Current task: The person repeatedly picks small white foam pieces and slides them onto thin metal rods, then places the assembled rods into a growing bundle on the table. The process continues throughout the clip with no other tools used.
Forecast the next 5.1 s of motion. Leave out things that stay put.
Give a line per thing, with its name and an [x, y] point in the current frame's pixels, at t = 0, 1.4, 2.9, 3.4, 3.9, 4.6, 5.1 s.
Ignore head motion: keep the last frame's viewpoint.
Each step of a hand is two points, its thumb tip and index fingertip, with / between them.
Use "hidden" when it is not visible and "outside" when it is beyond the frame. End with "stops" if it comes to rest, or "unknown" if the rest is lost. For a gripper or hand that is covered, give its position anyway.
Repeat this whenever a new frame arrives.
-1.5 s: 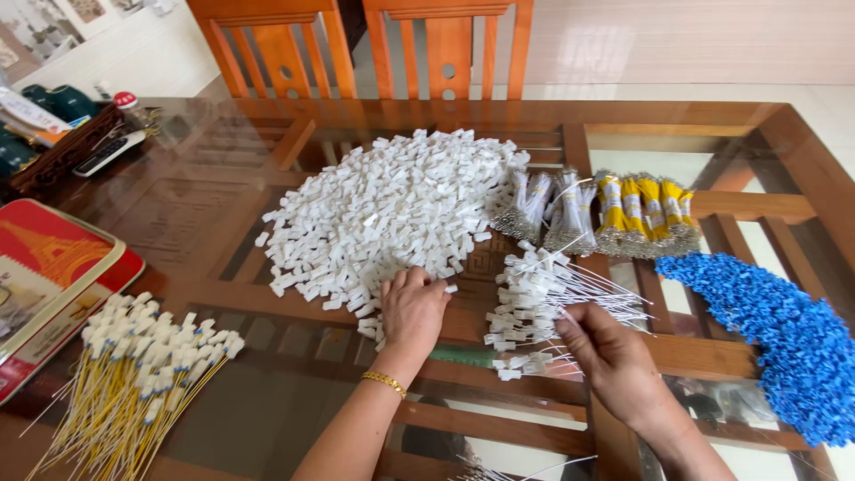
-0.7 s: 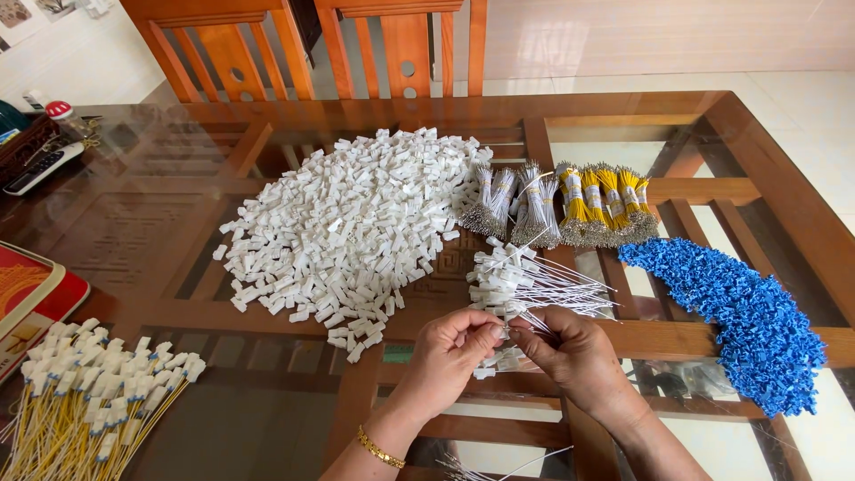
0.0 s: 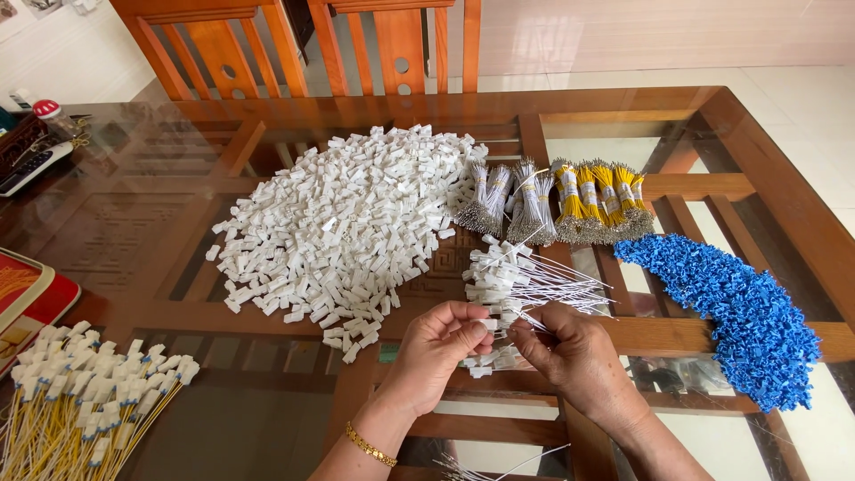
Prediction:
small bunch of thin white wires: [533, 322] [542, 292] [538, 318] [532, 318] [523, 319] [546, 308] [538, 314]
left hand: [484, 331]/[488, 317] [405, 282]/[408, 264] [482, 321]/[489, 314] [491, 329]/[498, 318] [490, 326]/[493, 320] [413, 277]/[407, 272] [469, 306]/[481, 297]
right hand: [517, 339]/[524, 340] [538, 311]/[530, 296] [525, 329]/[530, 325] [519, 329]/[521, 336] [515, 334]/[517, 333] [533, 317]/[528, 287] [525, 326]/[517, 319]

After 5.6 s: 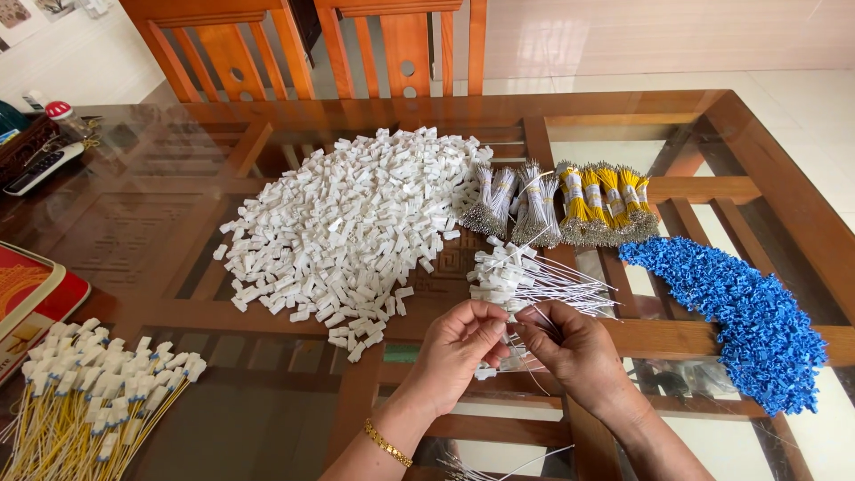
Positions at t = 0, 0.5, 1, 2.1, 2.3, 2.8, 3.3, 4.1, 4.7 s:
small bunch of thin white wires: [541, 319] [542, 318] [535, 318] [520, 333] [518, 336] [522, 325] [530, 331] stops
small white connector piece: [508, 318] [493, 313] [500, 317] [477, 358] [480, 375] [480, 375] hidden hidden hidden
small white connector piece: hidden hidden hidden hidden hidden [457, 285] [500, 329] [494, 318] [503, 330]
left hand: [501, 328]/[506, 320] [479, 314]/[487, 299] [488, 319]/[495, 309] [419, 263]/[428, 254] [423, 267]/[429, 259] [457, 297]/[456, 291] [498, 333]/[507, 325] [483, 319]/[494, 303] [494, 334]/[499, 323]
right hand: [522, 336]/[518, 320] [524, 334]/[524, 327] [520, 333]/[529, 336] [501, 360]/[490, 345] [518, 341]/[514, 327] [521, 337]/[515, 332] [516, 340]/[510, 331] [521, 341]/[524, 332] [528, 341]/[535, 340]

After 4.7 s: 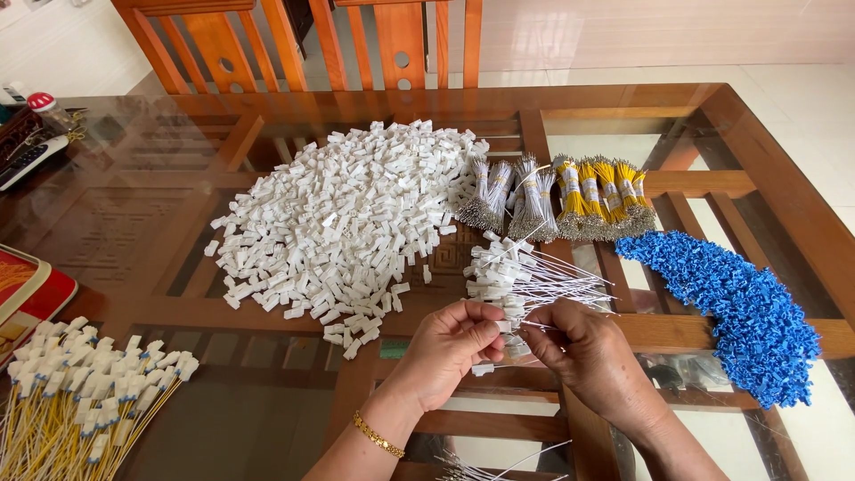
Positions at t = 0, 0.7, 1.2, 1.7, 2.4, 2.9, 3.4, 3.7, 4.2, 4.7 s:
small bunch of thin white wires: [536, 325] [527, 328] [523, 307] [525, 316] [534, 326] [534, 328] [535, 328] [524, 324] [519, 327] hidden
small white connector piece: hidden hidden hidden [473, 303] [495, 319] [495, 320] [497, 324] [494, 321] [500, 324] [496, 298]
left hand: [494, 329]/[499, 318] [493, 326]/[496, 317] [433, 279]/[413, 266] [467, 311]/[478, 297] [481, 322]/[493, 310] [481, 324]/[495, 312] [482, 327]/[494, 316] [480, 322]/[492, 313] [485, 324]/[497, 317] [493, 302]/[496, 292]
right hand: [528, 336]/[536, 335] [521, 337]/[523, 333] [526, 318]/[523, 305] [529, 328]/[525, 320] [525, 336]/[525, 332] [525, 337]/[525, 333] [525, 340]/[527, 335] [529, 334]/[524, 326] [525, 340]/[527, 334] [519, 318]/[525, 290]

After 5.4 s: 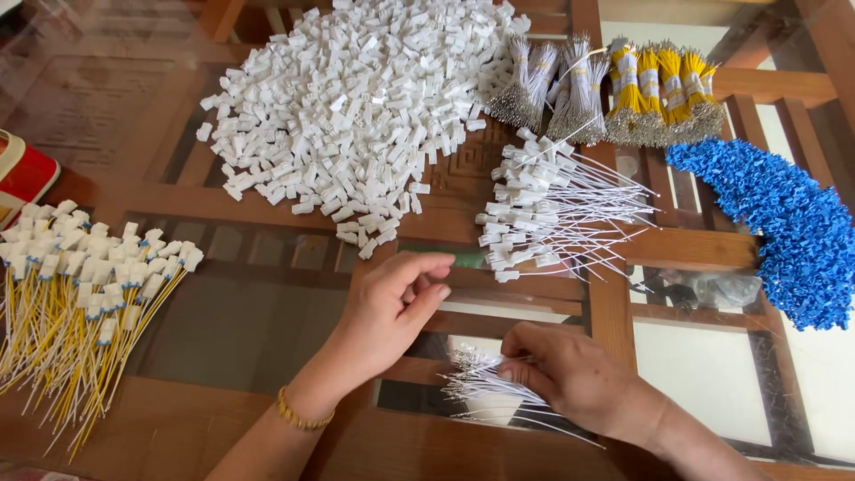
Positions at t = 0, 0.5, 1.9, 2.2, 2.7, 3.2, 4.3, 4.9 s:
thick bunch of thin white wires: [505, 375] [507, 366] [583, 271] [601, 250] [600, 250] [596, 277] [664, 215] [623, 244]
small white connector piece: hidden hidden hidden hidden [504, 242] [531, 281] [536, 260] hidden
left hand: [445, 292]/[450, 262] [494, 396]/[490, 393] [501, 228]/[508, 207] [439, 209]/[429, 196] [498, 250]/[520, 235] [532, 301]/[540, 275] [536, 266]/[540, 254] [422, 228]/[418, 228]
right hand: [503, 369]/[515, 369] [512, 362]/[506, 358] [591, 294]/[573, 283] [580, 258]/[570, 270] [568, 266]/[560, 275] [568, 296]/[588, 310] [640, 228]/[620, 234] [595, 259]/[586, 250]

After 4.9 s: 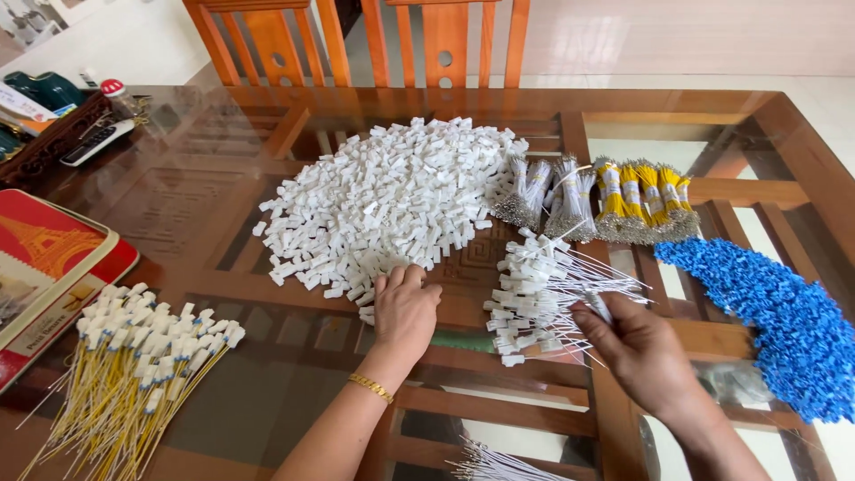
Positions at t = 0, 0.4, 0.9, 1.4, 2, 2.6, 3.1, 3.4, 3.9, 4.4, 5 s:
thick bunch of thin white wires: [601, 311] [571, 331] [569, 335] [571, 331] [560, 332] [565, 334] [665, 283] [617, 304] [578, 325] stops
small white connector piece: hidden [515, 330] [522, 337] [519, 327] [532, 332] [538, 334] [516, 320] hidden hidden hidden hidden
small white connector piece: hidden hidden hidden hidden hidden hidden hidden hidden hidden [541, 336] [527, 320]
left hand: [437, 298]/[433, 298] [513, 343]/[518, 319] [529, 354]/[526, 340] [525, 339]/[526, 327] [529, 346]/[530, 333] [538, 345]/[540, 334] [516, 324]/[520, 298] [426, 289]/[415, 286] [464, 306]/[476, 287] [540, 340]/[545, 337] [512, 316]/[513, 311]
right hand: [582, 325]/[575, 318] [548, 348]/[549, 355] [556, 349]/[560, 350] [560, 341]/[561, 352] [548, 345]/[553, 356] [556, 351]/[560, 348] [637, 287]/[626, 278] [604, 315]/[598, 317] [563, 341]/[560, 346] [559, 345]/[549, 334] [555, 342]/[563, 340]

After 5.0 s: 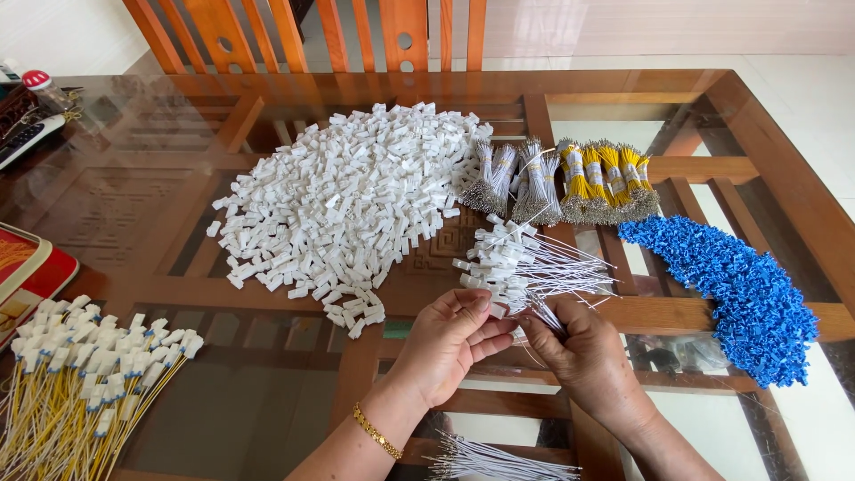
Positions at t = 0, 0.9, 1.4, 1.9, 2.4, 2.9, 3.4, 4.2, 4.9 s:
thick bunch of thin white wires: [545, 314] [536, 316] [668, 261] [554, 303] [533, 317] [529, 316] [527, 315] [561, 288] [555, 305]
small white connector piece: hidden hidden hidden [370, 299] [488, 305] [494, 313] [500, 318] [477, 349] [460, 373]
left hand: [481, 305]/[482, 300] [499, 317]/[492, 312] [442, 309]/[434, 285] [383, 323]/[382, 315] [473, 306]/[486, 295] [485, 321]/[491, 302] [490, 326]/[491, 311] [383, 310]/[359, 288] [408, 325]/[405, 315]
right hand: [526, 328]/[533, 326] [526, 329]/[529, 333] [645, 259]/[634, 243] [534, 316]/[536, 329] [520, 333]/[524, 336] [518, 336]/[526, 342] [517, 333]/[521, 339] [550, 303]/[547, 294] [531, 323]/[523, 314]

